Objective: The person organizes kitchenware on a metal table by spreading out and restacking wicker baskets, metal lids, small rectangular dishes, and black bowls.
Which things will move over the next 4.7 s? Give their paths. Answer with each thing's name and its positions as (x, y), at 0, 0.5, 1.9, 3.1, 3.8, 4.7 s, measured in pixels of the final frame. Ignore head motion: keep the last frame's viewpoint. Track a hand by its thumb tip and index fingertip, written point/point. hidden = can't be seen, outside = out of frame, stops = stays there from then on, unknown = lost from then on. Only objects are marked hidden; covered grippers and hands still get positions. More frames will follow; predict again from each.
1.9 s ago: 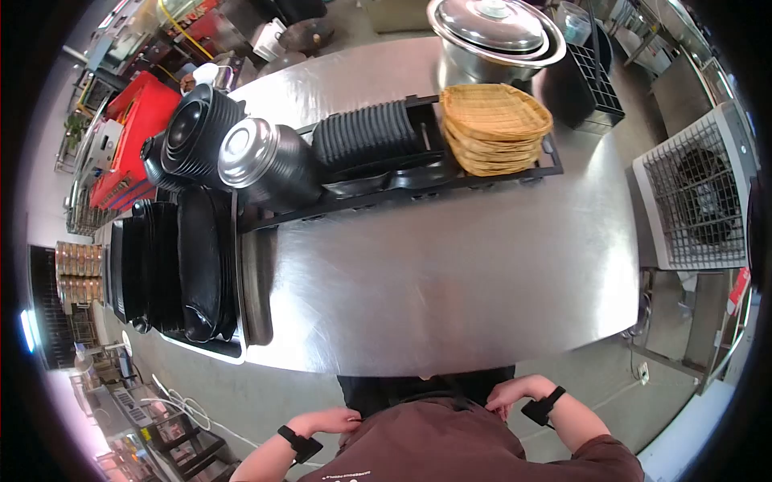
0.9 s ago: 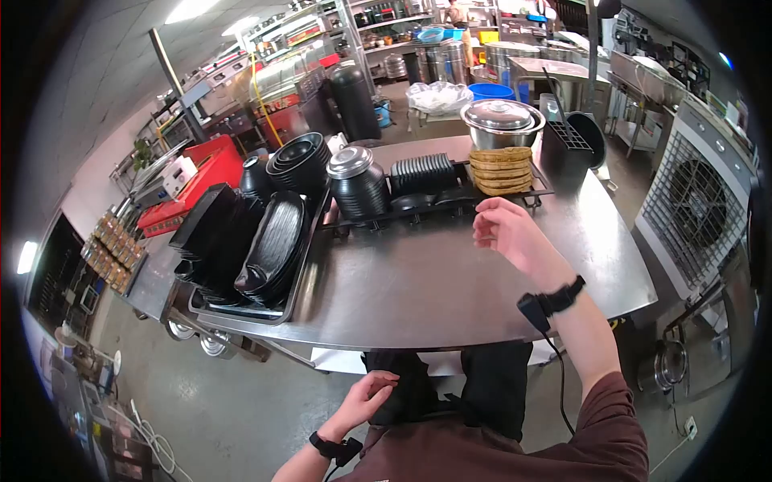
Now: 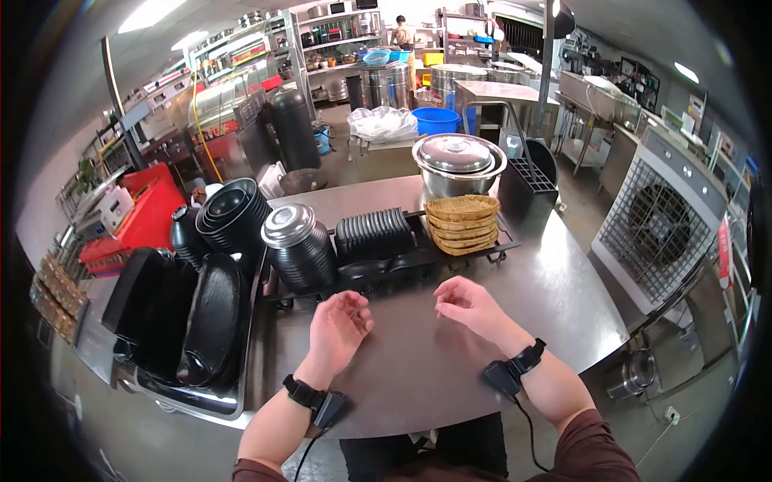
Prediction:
stack of wicker baskets: (462, 224) (455, 220) (485, 238) (513, 294) (580, 304) (572, 302)
small stack of wicker baskets: hidden hidden hidden (506, 245) (515, 263) (515, 263)
left hand: (339, 297)/(354, 300) (340, 302)/(358, 310) (345, 302)/(366, 312) (349, 303)/(369, 314) stops
right hand: (439, 307)/(437, 297) (448, 259)/(424, 214) (486, 282)/(487, 239) (510, 330)/(545, 263) (584, 332)/(607, 300) (587, 248)/(577, 251)

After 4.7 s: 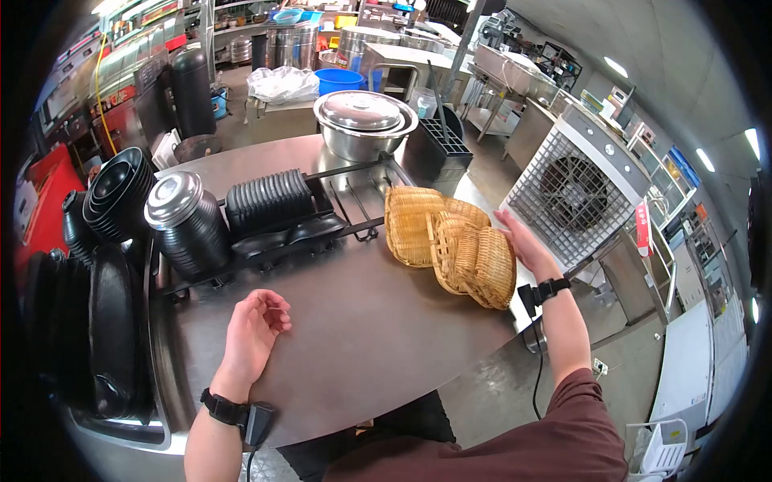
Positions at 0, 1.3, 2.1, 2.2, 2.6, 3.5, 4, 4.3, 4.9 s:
stack of wicker baskets: (489, 266) (511, 276) (498, 273) (498, 271) (497, 274) (514, 264) (509, 252) (491, 248) (505, 257)
small stack of wicker baskets: (416, 225) (416, 225) (466, 235) stops
left hand: (254, 292)/(276, 301) (285, 296)/(295, 298) (458, 248)/(448, 234) (459, 250)/(447, 236) (444, 264)/(429, 235) (270, 303)/(277, 297) (277, 309)/(285, 306) (277, 306)/(285, 301) (214, 292)/(221, 294)
right hand: (508, 213)/(495, 216) (532, 259)/(538, 243) (542, 268)/(544, 254) (543, 268)/(545, 253) (544, 269)/(544, 256) (522, 270)/(539, 253) (531, 262)/(542, 248) (439, 275)/(446, 233) (159, 242)/(159, 176)

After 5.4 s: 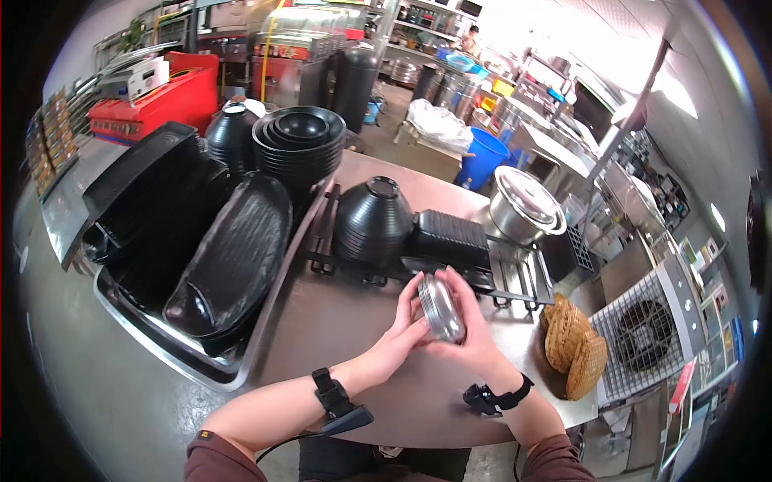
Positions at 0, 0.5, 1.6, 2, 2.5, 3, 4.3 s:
stack of small metal lids: (440, 308) (463, 347) (444, 324) (457, 329) (443, 335) (450, 331) (461, 336)
small metal lid: hidden hidden (516, 319) (522, 323) (504, 321) (497, 325) (486, 327)
left hand: (426, 314)/(419, 275) (458, 375)/(453, 304) (439, 359)/(436, 293) (447, 365)/(448, 300) (444, 361)/(443, 304) (441, 360)/(445, 323) (463, 306)/(470, 285)
right hand: (421, 350)/(448, 269) (447, 381)/(476, 305) (496, 350)/(522, 288) (458, 368)/(475, 297) (495, 347)/(521, 285) (509, 321)/(510, 303) (503, 322)/(509, 300)

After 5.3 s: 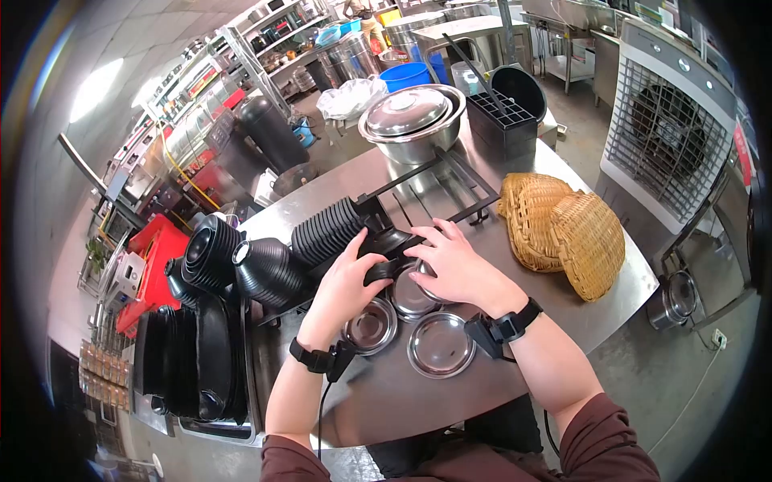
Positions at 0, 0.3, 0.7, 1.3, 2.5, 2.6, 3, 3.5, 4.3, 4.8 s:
black divided sauce dish: (396, 242) (393, 244) (400, 253) (417, 308) (482, 248) stops
black divided sauce dish: (381, 270) (385, 268) (383, 294) (387, 311) (428, 297) (428, 297) (428, 297) hidden hidden hidden
stack of black rectangular dishes: (328, 231) (328, 231) (328, 231) (328, 231) (328, 231) (328, 231) (328, 231) (324, 233) (332, 251) (347, 292)
left hand: (387, 282)/(381, 260) (386, 281)/(381, 259) (387, 309)/(375, 284) (407, 363)/(441, 350) (379, 366)/(361, 329) (379, 370)/(363, 333) (372, 354)/(356, 328) (359, 341)/(342, 319) (326, 325)/(280, 303) (323, 327)/(283, 306)
right hand: (415, 275)/(410, 252) (417, 270)/(409, 244) (405, 256)/(398, 228) (400, 320)/(368, 285) (442, 397)/(434, 341) (443, 384)/(435, 334) (422, 330)/(410, 287) (311, 271)/(284, 226) (317, 285)/(284, 242) (330, 318)/(303, 286)

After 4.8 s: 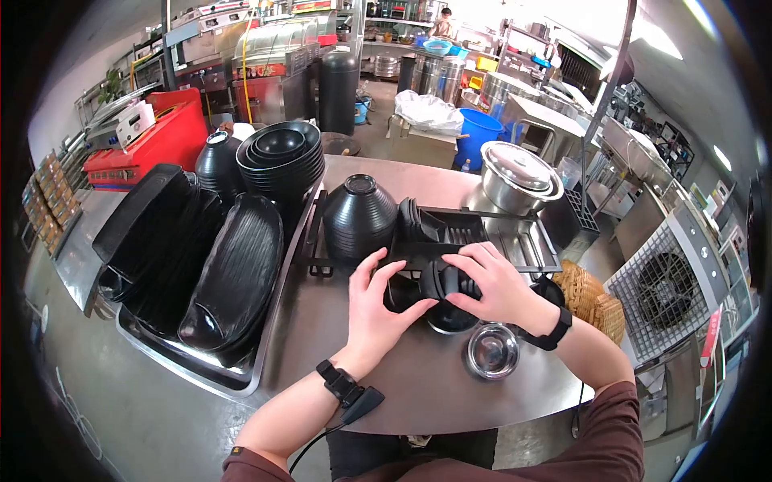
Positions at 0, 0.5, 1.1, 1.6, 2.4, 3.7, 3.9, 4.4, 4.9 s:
stack of black rectangular dishes: (444, 282) (453, 304) (451, 307) (451, 311) (466, 303) stops
small stack of black rectangular dishes: (416, 222) (416, 222) (414, 222) (501, 307) hidden hidden hidden hidden hidden
stack of black ribbed bowls: (359, 217) (359, 217) (359, 217) (359, 217) (359, 217) (373, 219) (379, 220) (402, 223) (393, 252)
left hand: (425, 304)/(402, 264) (438, 322)/(445, 300) (435, 321)/(445, 294) (451, 346)/(466, 311) (403, 335)/(398, 294) (387, 187)/(353, 188) (402, 206)/(353, 180) (412, 208)/(389, 182) (425, 287)/(370, 237)
right hand: (453, 298)/(448, 258) (448, 231)/(452, 206) (423, 240)/(402, 203) (495, 328)/(509, 282) (511, 382)/(502, 337) (481, 358)/(473, 348) stops

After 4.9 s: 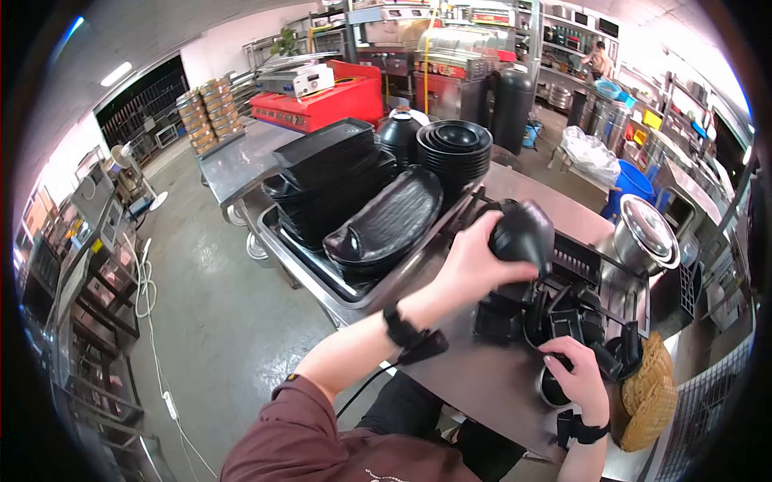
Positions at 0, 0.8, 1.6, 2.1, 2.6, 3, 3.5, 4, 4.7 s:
stack of black ribbed bowls: (521, 239) (466, 294) (462, 279) (459, 279) (459, 276) (459, 276) (435, 291) (448, 300) (448, 301)
stack of black ribbed bowls: hidden (495, 226) (495, 225) (496, 222) (497, 222) (501, 206) (456, 247) (459, 266) (459, 265)
left hand: (534, 272)/(508, 221) (428, 336)/(462, 309) (450, 320)/(439, 273) (447, 318)/(435, 273) (446, 317)/(435, 274) (447, 315)/(436, 274) (447, 321)/(395, 256) (449, 327)/(412, 261) (446, 324)/(416, 259)
right hand: (548, 361)/(546, 349) (520, 202)/(525, 199) (503, 196)/(506, 211) (486, 190)/(500, 203) (489, 188)/(494, 199) (497, 161)/(492, 175) (429, 302)/(449, 285) (497, 195)/(502, 195) (492, 208)/(497, 221)

